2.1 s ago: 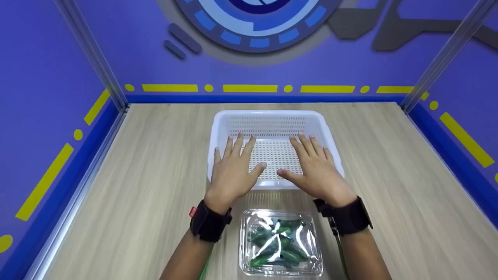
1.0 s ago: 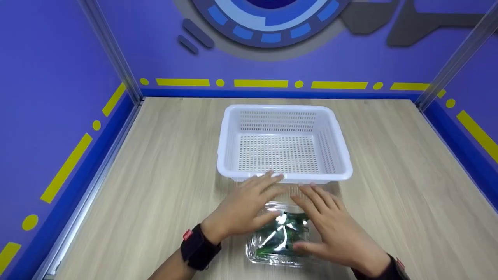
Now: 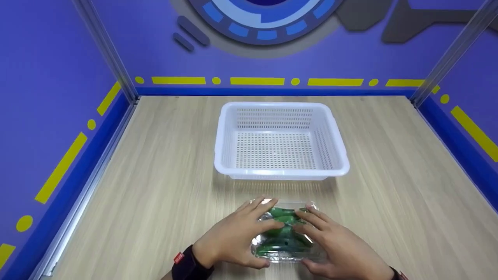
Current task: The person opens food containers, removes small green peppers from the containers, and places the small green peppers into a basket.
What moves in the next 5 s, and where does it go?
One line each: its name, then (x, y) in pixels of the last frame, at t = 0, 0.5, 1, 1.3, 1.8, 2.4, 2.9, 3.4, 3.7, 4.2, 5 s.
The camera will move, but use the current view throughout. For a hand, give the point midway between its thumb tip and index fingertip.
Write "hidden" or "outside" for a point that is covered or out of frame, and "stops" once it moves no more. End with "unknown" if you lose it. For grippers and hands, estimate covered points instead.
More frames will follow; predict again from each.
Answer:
left hand: (280, 247) (276, 249) (274, 249) (271, 250) (268, 252) (265, 251) (259, 249) (263, 229) (265, 211) (259, 192) (245, 202)
right hand: (298, 247) (301, 248) (303, 248) (303, 249) (304, 249) (311, 252) (308, 249) (309, 231) (318, 216) (315, 206) (307, 208)

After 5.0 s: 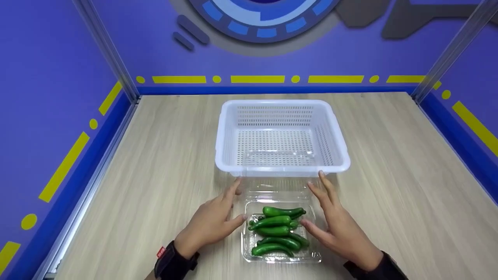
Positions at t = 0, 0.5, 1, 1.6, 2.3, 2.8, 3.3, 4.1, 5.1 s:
small green pepper with thin stem: (273, 231) (273, 231) (273, 232) (270, 227) (269, 224) (269, 221) (267, 225) hidden hidden
left hand: (246, 198) (267, 249) (262, 258) (247, 233) (263, 213) (268, 207) (260, 206) (259, 201) (246, 161)
right hand: (308, 204) (309, 223) (311, 237) (306, 260) (292, 278) (286, 266) (281, 225) (271, 233) (270, 234)

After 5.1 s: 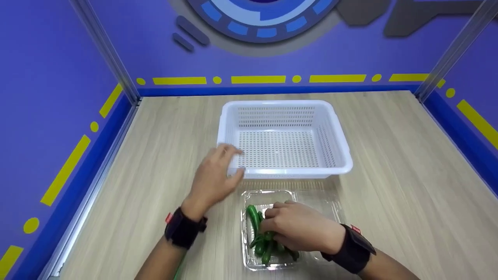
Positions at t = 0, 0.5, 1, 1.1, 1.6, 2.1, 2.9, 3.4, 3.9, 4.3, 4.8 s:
small green pepper with thin stem: hidden (269, 231) (277, 195) (279, 183) (290, 153) (302, 133) (303, 117) (298, 115) (294, 123) (289, 128) (287, 128)
left hand: (247, 163) (223, 138) stops
right hand: (271, 237) (270, 236) (274, 201) (276, 189) (287, 155) (300, 136) (300, 122) (294, 120) (292, 129) (287, 135) (287, 135)

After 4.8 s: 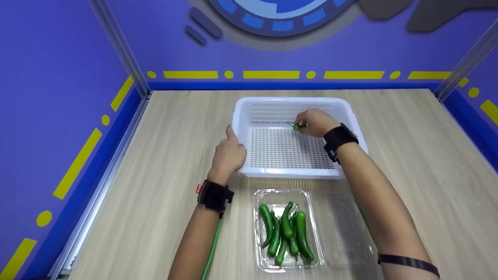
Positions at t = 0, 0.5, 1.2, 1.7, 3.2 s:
right hand: (301, 133) (304, 136) (306, 134) (306, 134) (308, 95)

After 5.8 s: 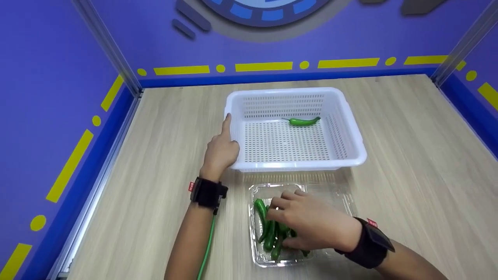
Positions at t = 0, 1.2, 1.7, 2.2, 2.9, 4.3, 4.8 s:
small curved green pepper: hidden hidden hidden hidden hidden (275, 215) (289, 183)
right hand: (278, 234) (281, 229) (283, 231) (281, 233) (280, 233) (275, 218) (288, 189)

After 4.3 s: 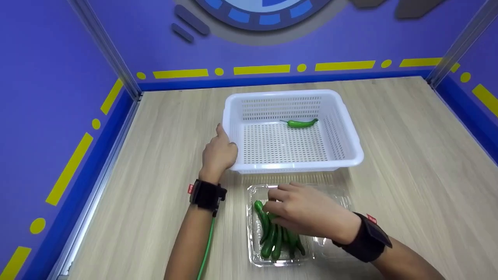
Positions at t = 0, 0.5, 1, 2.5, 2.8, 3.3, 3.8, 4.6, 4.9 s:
small curved green pepper: (274, 215) (288, 184) (290, 164) (304, 127) (305, 117) (304, 114) (301, 108) (297, 116) (296, 122)
right hand: (274, 218) (286, 189) (296, 171) (315, 133) (317, 124) (314, 119) (311, 113) (303, 119) (303, 124)

